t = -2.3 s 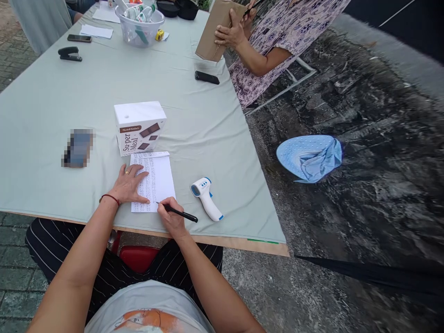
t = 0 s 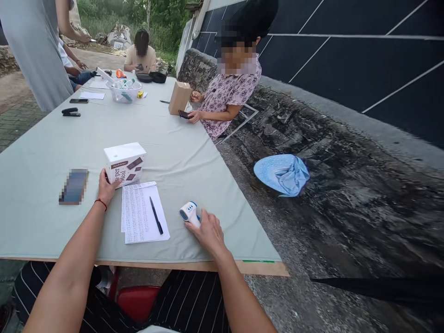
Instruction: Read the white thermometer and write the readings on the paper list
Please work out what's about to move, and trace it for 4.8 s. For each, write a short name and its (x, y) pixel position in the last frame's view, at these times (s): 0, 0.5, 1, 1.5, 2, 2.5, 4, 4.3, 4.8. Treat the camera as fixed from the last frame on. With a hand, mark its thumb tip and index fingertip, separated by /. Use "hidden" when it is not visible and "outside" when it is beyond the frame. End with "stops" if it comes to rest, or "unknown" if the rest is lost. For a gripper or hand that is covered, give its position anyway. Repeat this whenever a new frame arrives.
black pen: (156, 216) (156, 216) (156, 216) (156, 216) (156, 216) (156, 216) (155, 211) (159, 218) (173, 243)
white and blue infrared thermometer: (194, 219) (153, 200) (136, 195) (137, 196) (137, 196) (171, 204) (188, 219) stops
white Super Meal box: hidden (122, 172) (125, 171) (126, 171) (126, 171) (115, 166) (130, 165) stops
right hand: (188, 221)/(197, 210) (152, 200)/(150, 204) (130, 196)/(132, 200) (129, 195)/(130, 197) (129, 196)/(130, 197) (164, 206)/(164, 204) (154, 213)/(154, 205) (164, 216)/(157, 206) (160, 236)/(158, 234)

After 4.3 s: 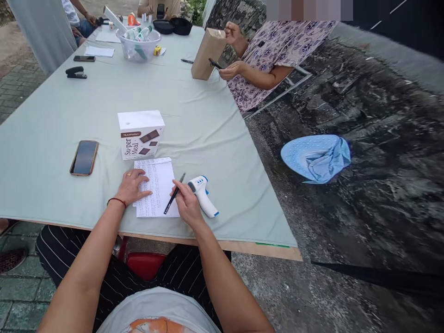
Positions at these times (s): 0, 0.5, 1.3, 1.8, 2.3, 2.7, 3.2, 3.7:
black pen: (174, 194) (189, 220) (184, 218) stops
left hand: (150, 193)/(147, 182) (153, 209)/(152, 182) stops
right hand: (176, 192)/(169, 182) (170, 212)/(168, 209) (164, 211)/(165, 214) stops

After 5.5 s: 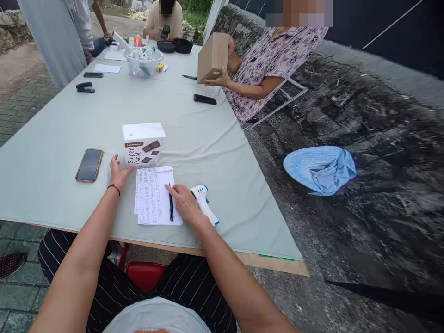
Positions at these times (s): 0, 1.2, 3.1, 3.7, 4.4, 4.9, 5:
black pen: (171, 203) (171, 199) (171, 199) (171, 199) (181, 209) (192, 225) (192, 223)
white and blue infrared thermometer: (204, 204) hidden (218, 203) (202, 196) (205, 200) stops
white Super Meal box: (144, 145) (146, 156) (144, 143) (150, 146) stops
left hand: (135, 167)/(119, 155) (137, 169)/(135, 163) (133, 160)/(126, 150) (146, 190)/(140, 183) (155, 203)/(147, 182) (155, 209)/(148, 180) (155, 214)/(149, 181)

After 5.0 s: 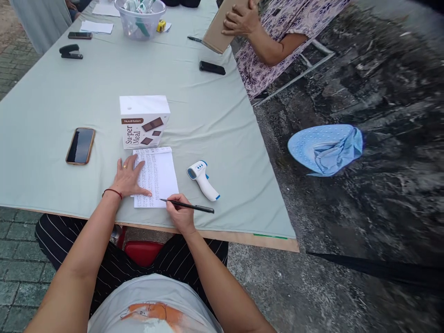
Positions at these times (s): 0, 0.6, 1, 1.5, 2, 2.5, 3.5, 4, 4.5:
black pen: (188, 205) (182, 207) (179, 208) (180, 208) (179, 209) (182, 208) (190, 211) (168, 184) (168, 180)
left hand: (150, 196)/(145, 163) (150, 200)/(146, 165) (152, 199)/(145, 165) (151, 199)/(145, 165) (151, 200)/(145, 165) (151, 199)/(145, 165) (151, 198)/(145, 165) (134, 153)/(120, 141) (132, 141)/(120, 126)
right hand: (167, 201)/(167, 202) (163, 202)/(163, 205) (162, 203)/(162, 206) (163, 203)/(163, 206) (164, 204)/(164, 206) (165, 203)/(164, 205) (172, 199)/(169, 199) (177, 176)/(164, 167) (195, 187)/(202, 176)

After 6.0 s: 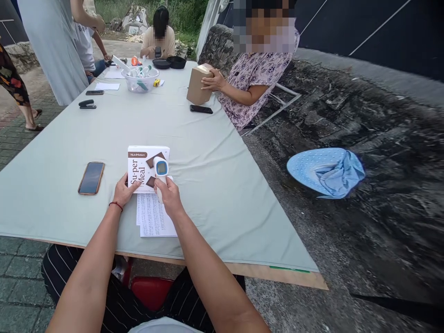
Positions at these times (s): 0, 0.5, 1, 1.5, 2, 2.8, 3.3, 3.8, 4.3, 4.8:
black pen: (174, 208) (174, 208) (174, 208) (174, 208) (174, 208) (189, 238) stops
white and blue infrared thermometer: hidden (167, 181) (217, 211) (216, 211) (218, 219) stops
white Super Meal box: (147, 169) (147, 168) (147, 167) (130, 159) (136, 159) (145, 161) stops
left hand: (140, 181)/(136, 174) (140, 180)/(137, 173) (141, 182)/(135, 174) (135, 178)/(125, 168) unknown

